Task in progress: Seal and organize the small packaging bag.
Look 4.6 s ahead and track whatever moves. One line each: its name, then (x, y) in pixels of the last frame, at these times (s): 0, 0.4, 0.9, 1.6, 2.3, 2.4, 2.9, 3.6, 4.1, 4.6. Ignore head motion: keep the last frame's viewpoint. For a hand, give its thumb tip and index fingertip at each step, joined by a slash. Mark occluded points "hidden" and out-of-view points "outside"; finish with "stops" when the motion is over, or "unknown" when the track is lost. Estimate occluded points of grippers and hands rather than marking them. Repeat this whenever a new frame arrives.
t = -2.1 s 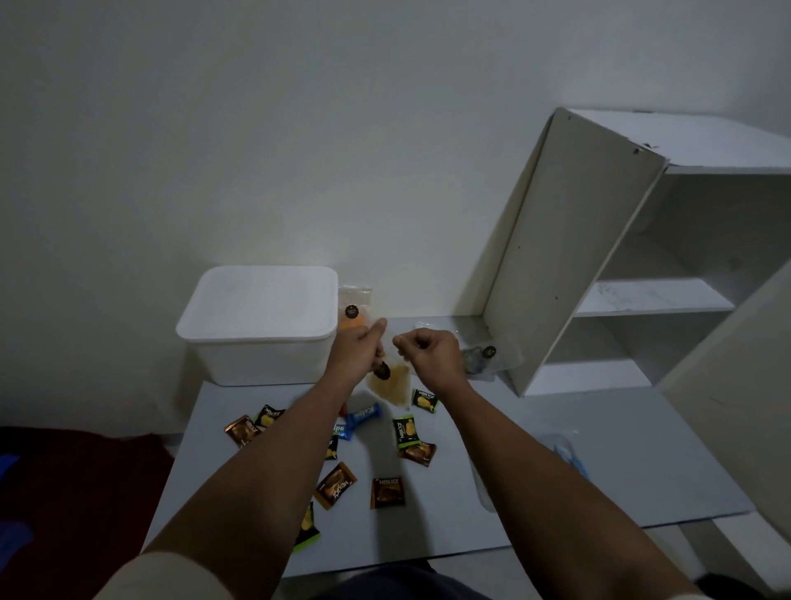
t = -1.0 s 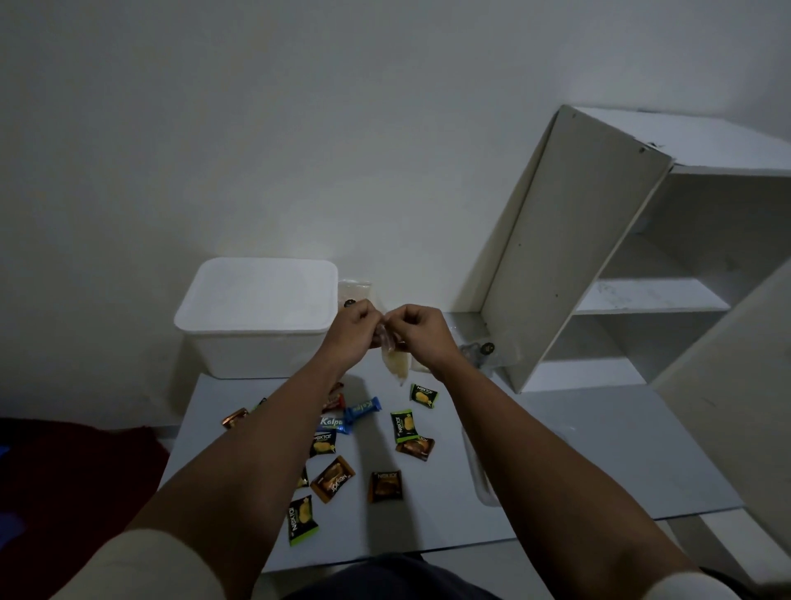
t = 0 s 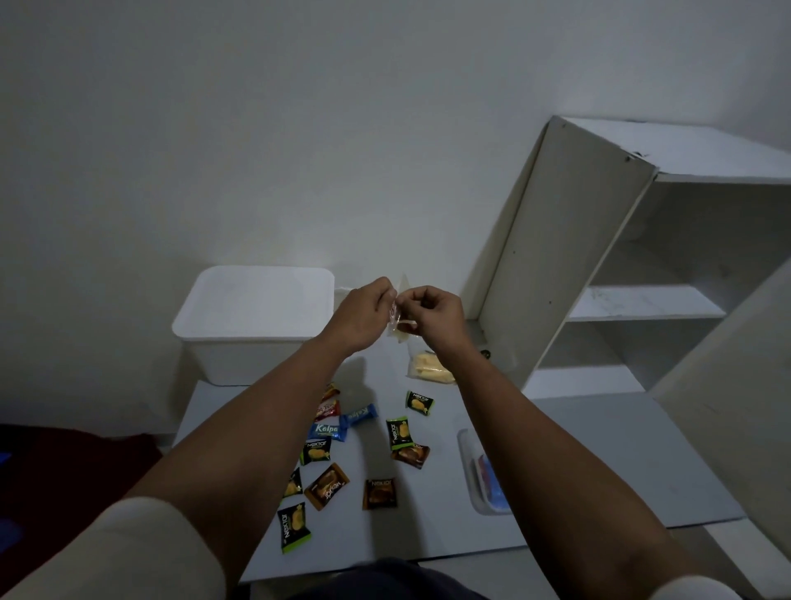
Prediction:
small clear zip bag of yellow snack sticks: (399, 315) (392, 336) (376, 355) (382, 350) (392, 350) (387, 348) (389, 355) (391, 357) (388, 349) (396, 350)
left hand: (390, 293)/(386, 309) (386, 303)/(390, 320) (382, 317)/(380, 324) (385, 308)/(388, 313) (385, 300)/(393, 307) (381, 299)/(389, 307) (379, 303)/(388, 314) (385, 300)/(390, 318) (389, 303)/(390, 323) (391, 311)/(389, 324)
right hand: (403, 303)/(401, 306) (396, 315)/(396, 315) (400, 318)/(398, 326) (403, 314)/(402, 318) (408, 310)/(407, 317) (409, 309)/(406, 315) (413, 317)/(412, 325) (392, 314)/(389, 322) (397, 317)/(396, 327) (398, 320)/(396, 330)

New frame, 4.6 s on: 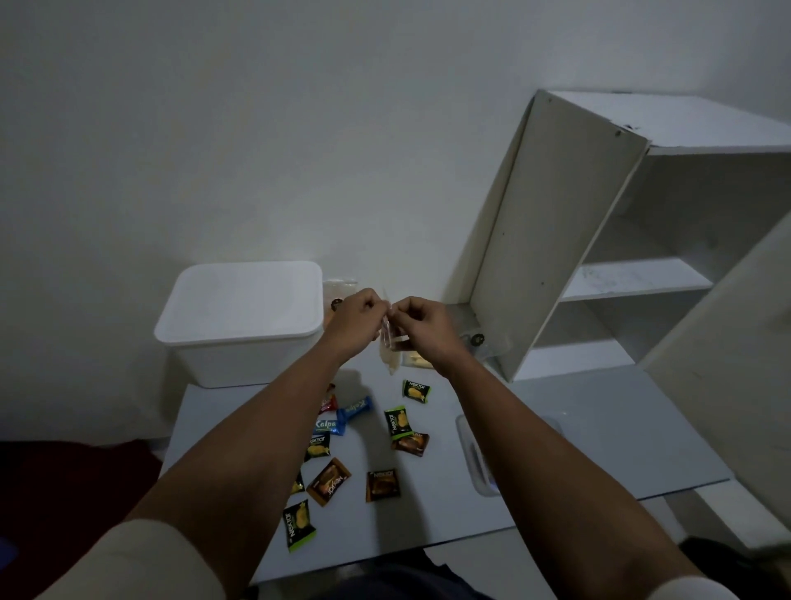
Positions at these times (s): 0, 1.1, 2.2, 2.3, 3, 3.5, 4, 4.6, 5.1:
small clear zip bag of yellow snack sticks: (391, 343) (392, 319) (370, 307) stops
larger clear zip bag of yellow snacks: (417, 359) (417, 359) (424, 352) (424, 356) (420, 356) (416, 329) (395, 375) (415, 400) (501, 413)
left hand: (383, 304)/(383, 317) (380, 310)/(384, 307) (391, 321)/(384, 327) (414, 331)/(397, 332) (421, 355)/(411, 334) (399, 284)/(405, 301) (403, 328)/(409, 342) (428, 374)/(416, 387) (506, 406)/(494, 422)
right hand: (391, 312)/(390, 323) (406, 286)/(404, 291) (425, 304)/(427, 300) (428, 313)/(441, 310) (427, 325)/(434, 316) (416, 297)/(424, 301) (410, 340)/(415, 348) (454, 367)/(456, 361) (533, 373)/(537, 385)

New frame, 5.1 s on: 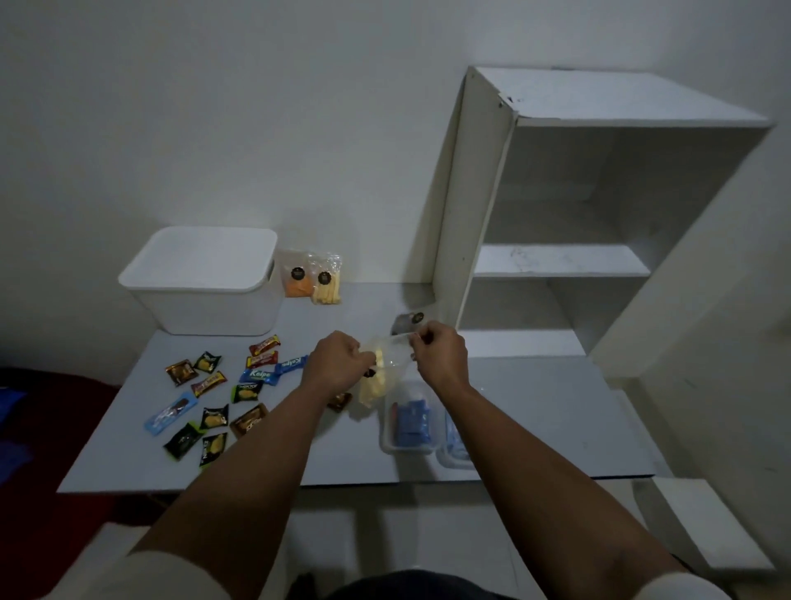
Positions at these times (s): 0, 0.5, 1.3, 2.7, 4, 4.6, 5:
larger clear zip bag of yellow snacks: (382, 370) (391, 370) (315, 350) (283, 320) (282, 336) (277, 348) (272, 352)
left hand: (371, 358)/(350, 369) (376, 337)/(378, 333) (323, 303)/(325, 314) (268, 279)/(280, 290) (270, 291)/(278, 308) (279, 312)/(283, 317) (277, 307)/(281, 321)
right hand: (413, 335)/(414, 346) (404, 341)/(399, 348) (336, 311)/(336, 313) (316, 280)/(311, 289) (304, 307)/(304, 310) (293, 313)/(294, 317) (291, 315)/(291, 319)

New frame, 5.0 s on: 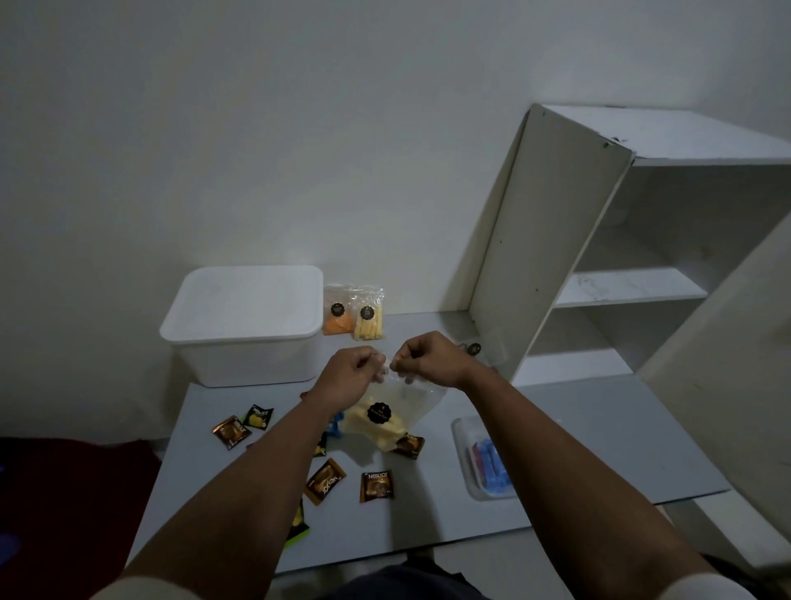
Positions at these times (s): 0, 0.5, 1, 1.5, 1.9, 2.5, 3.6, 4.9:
larger clear zip bag of yellow snacks: (384, 408) (379, 402) (386, 397) (391, 386) (394, 371) (391, 383) (374, 371) (418, 304)
left hand: (379, 357)/(386, 372) (373, 350)/(376, 362) (372, 348)/(379, 358) (371, 331)/(381, 342) (362, 318)/(362, 343) (386, 341)/(391, 356) (385, 317)/(382, 337) (407, 296)/(404, 296)
right hand: (396, 365)/(398, 369) (395, 360)/(396, 366) (400, 358)/(404, 365) (422, 348)/(422, 356) (419, 341)/(415, 344) (396, 350)/(397, 357) (394, 327)/(390, 339) (425, 297)/(424, 295)

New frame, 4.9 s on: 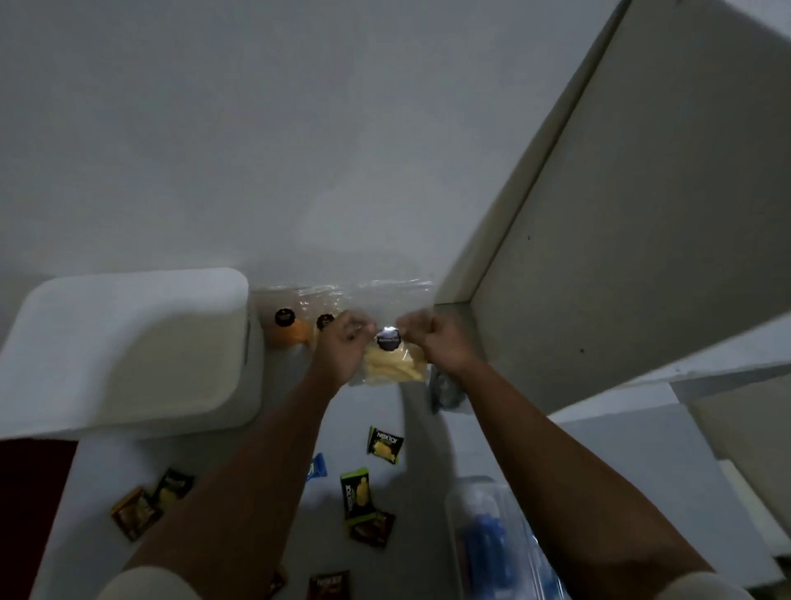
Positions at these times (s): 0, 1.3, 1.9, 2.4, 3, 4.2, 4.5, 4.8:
larger clear zip bag of yellow snacks: (392, 338) (370, 313) stops
clear zip bag of dark snacks: (449, 388) (454, 397) (434, 449) (345, 564) (320, 559) (286, 579) (299, 592) (278, 594)
left hand: (374, 331)/(370, 327) (453, 418)/(443, 401) (425, 462)/(411, 470) (340, 515)/(332, 533) (289, 512)/(272, 557) (270, 491)/(278, 488) (274, 514)/(279, 513) (270, 505)/(277, 509)
right hand: (401, 333)/(401, 323) (473, 403)/(474, 383) (419, 424)/(419, 424) (342, 507)/(336, 501) (355, 476)/(353, 474) (306, 517)/(306, 526) (303, 528)/(307, 543) (301, 530)/(309, 534)

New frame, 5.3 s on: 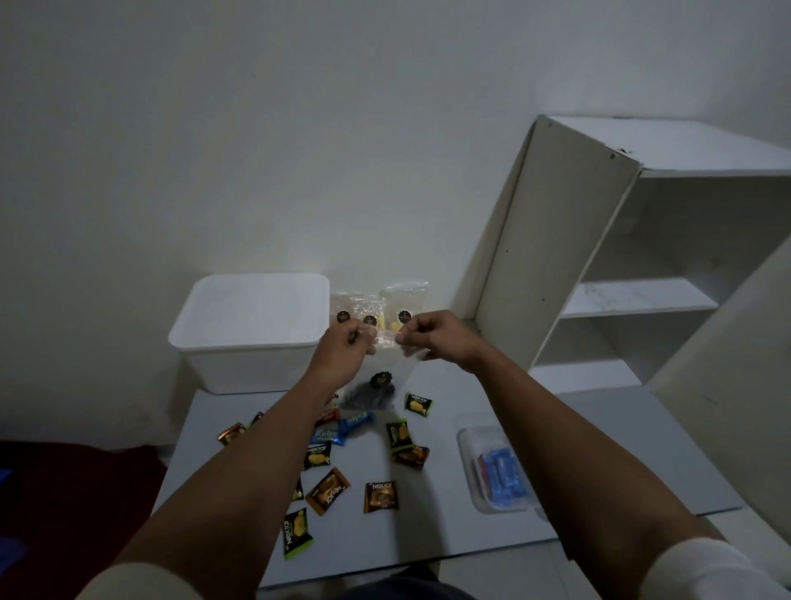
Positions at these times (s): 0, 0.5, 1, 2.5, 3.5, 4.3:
clear zip bag of dark snacks: (379, 375) (382, 374) (383, 367) (396, 383) (379, 385) (380, 373)
right hand: (396, 340)/(402, 343) (406, 336)/(405, 338) (407, 332)/(407, 332) (404, 339)/(408, 346) (403, 340)/(411, 350) (419, 331)/(412, 336)

